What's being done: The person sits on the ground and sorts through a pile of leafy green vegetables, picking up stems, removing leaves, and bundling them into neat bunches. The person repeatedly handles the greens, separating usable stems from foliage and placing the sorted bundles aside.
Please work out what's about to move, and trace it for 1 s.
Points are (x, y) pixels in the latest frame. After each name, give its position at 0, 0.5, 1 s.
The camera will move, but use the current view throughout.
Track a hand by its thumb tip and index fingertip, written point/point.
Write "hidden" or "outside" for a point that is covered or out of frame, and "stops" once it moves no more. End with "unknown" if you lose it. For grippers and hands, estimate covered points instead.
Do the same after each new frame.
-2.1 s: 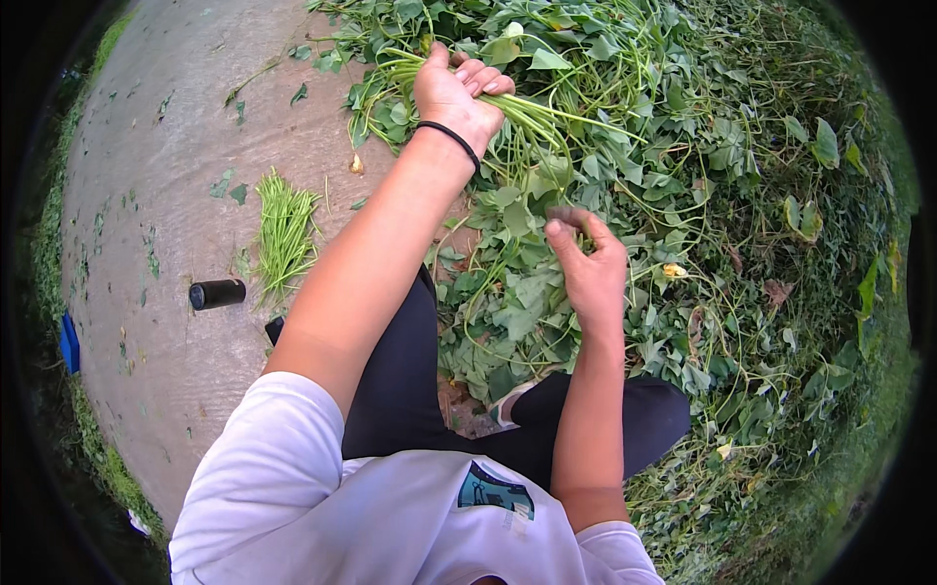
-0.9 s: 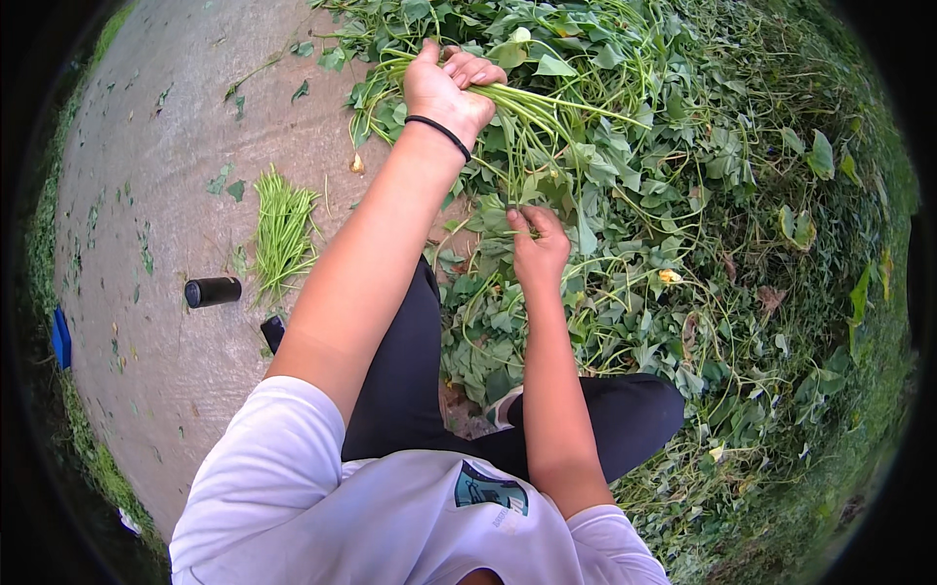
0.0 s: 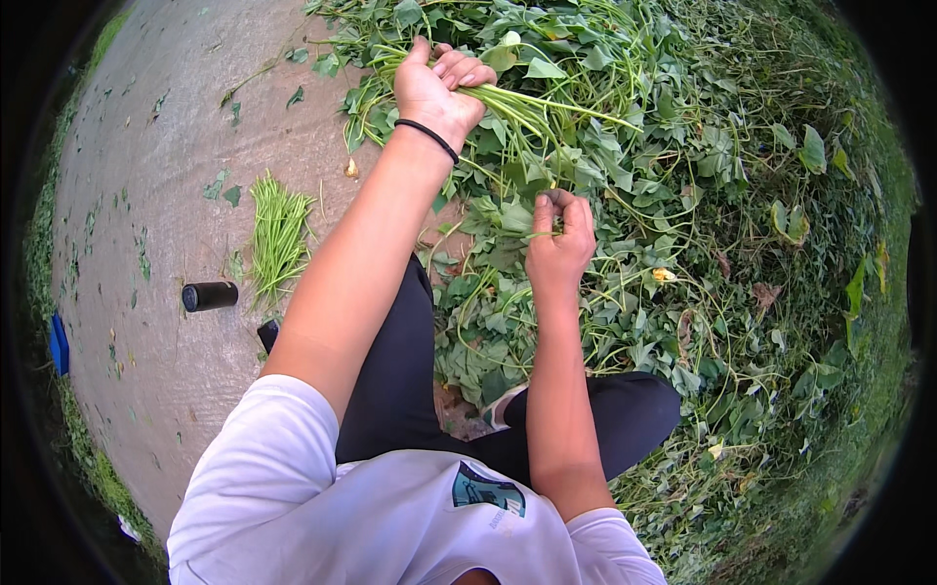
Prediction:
handful of green leaves: (515, 227) (533, 232) (569, 259)
left hand: (417, 38)/(440, 49) (438, 43)/(459, 57) (420, 38)/(439, 50)
right hand: (540, 198)/(551, 196) (576, 197)/(570, 196) (616, 223)/(610, 224)

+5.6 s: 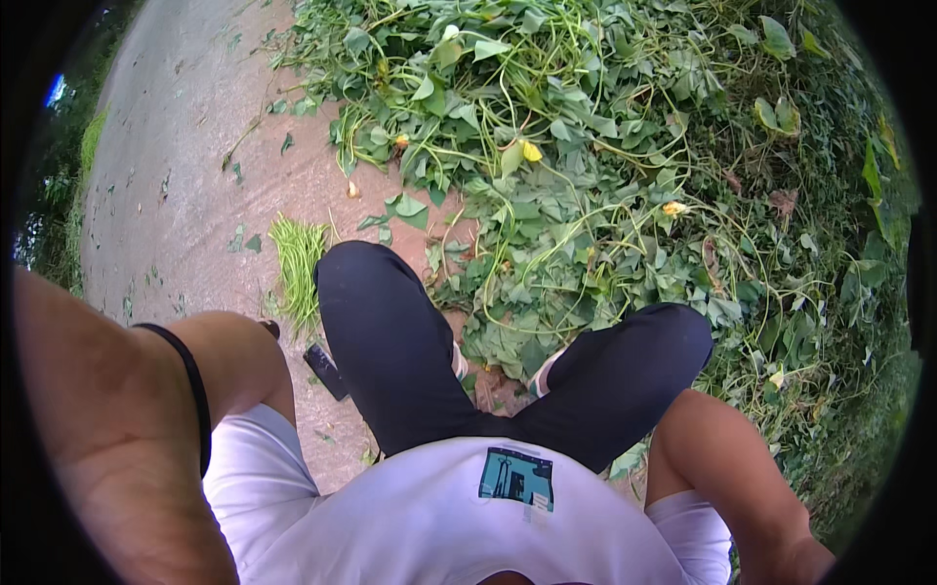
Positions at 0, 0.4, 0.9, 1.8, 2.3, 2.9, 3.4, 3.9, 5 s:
tangled clump of leafy vines: (498, 80) (498, 80) (498, 80) (498, 80) (498, 80) (501, 78) (505, 112) (590, 118) (531, 134)

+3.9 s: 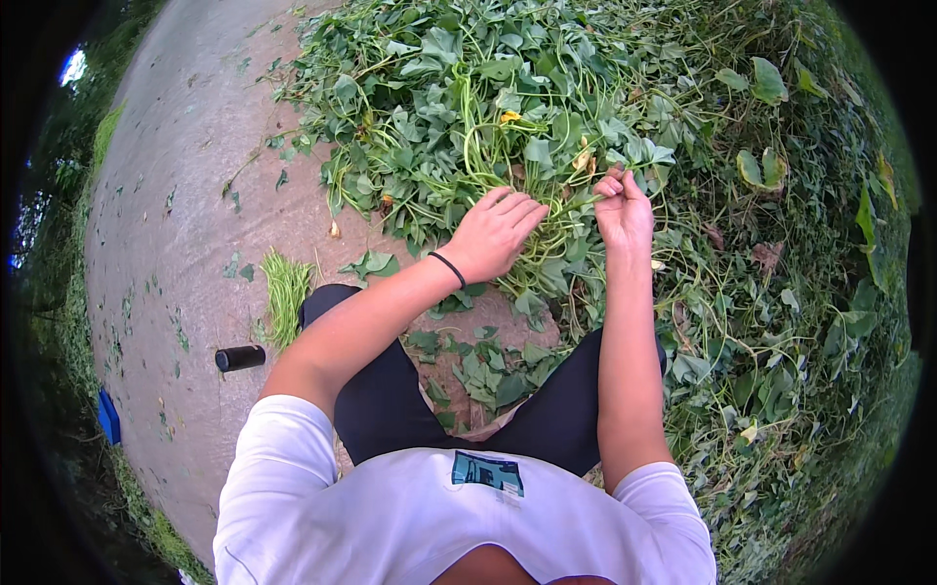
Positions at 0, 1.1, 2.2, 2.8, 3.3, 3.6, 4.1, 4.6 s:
tangled clump of leafy vines: (527, 190) (478, 197) (431, 170) (439, 176) stops
long leafy vine shoot: hidden hidden (567, 55) (449, 2) outside (451, 149) (464, 165) (433, 204)
left hand: (519, 242)/(546, 206) (505, 181)/(504, 179) (474, 168)/(472, 150) unknown
right hand: (630, 171)/(620, 165) (509, 265)/(522, 256) outside (467, 84)/(471, 88) (607, 1)/(597, 6) (505, 259)/(505, 204) (486, 167)/(490, 159) (620, 140)/(637, 142)

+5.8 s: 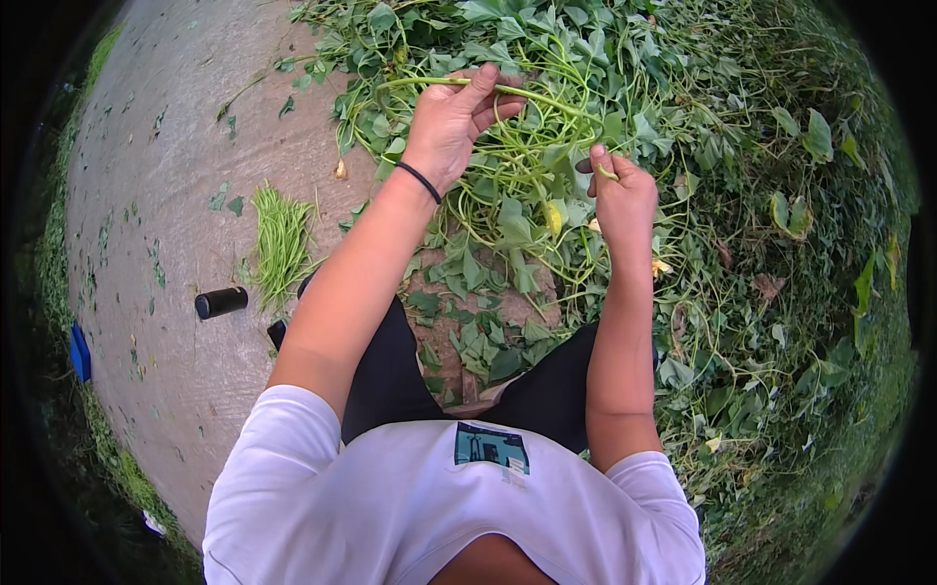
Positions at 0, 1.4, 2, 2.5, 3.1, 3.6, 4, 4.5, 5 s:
long leafy vine shoot: (520, 95) (524, 207) (547, 147) (498, 165) (510, 159) (528, 146) (532, 156) (541, 147) (548, 134)
left hand: (486, 67)/(506, 79) (547, 197)/(519, 217) (545, 142)/(534, 155) (515, 136)/(498, 152) (487, 82)/(498, 112) (526, 115)/(512, 127) (533, 129)/(518, 144) (531, 120)/(532, 133) (542, 129)/(548, 122)
right hand: (592, 148)/(587, 166) (610, 165)/(615, 176) (551, 178)/(549, 166) (664, 156)/(667, 152) (531, 185)/(524, 172) (562, 168)/(548, 168) (583, 174)/(572, 179) (587, 162)/(567, 157) (559, 171)/(544, 165)

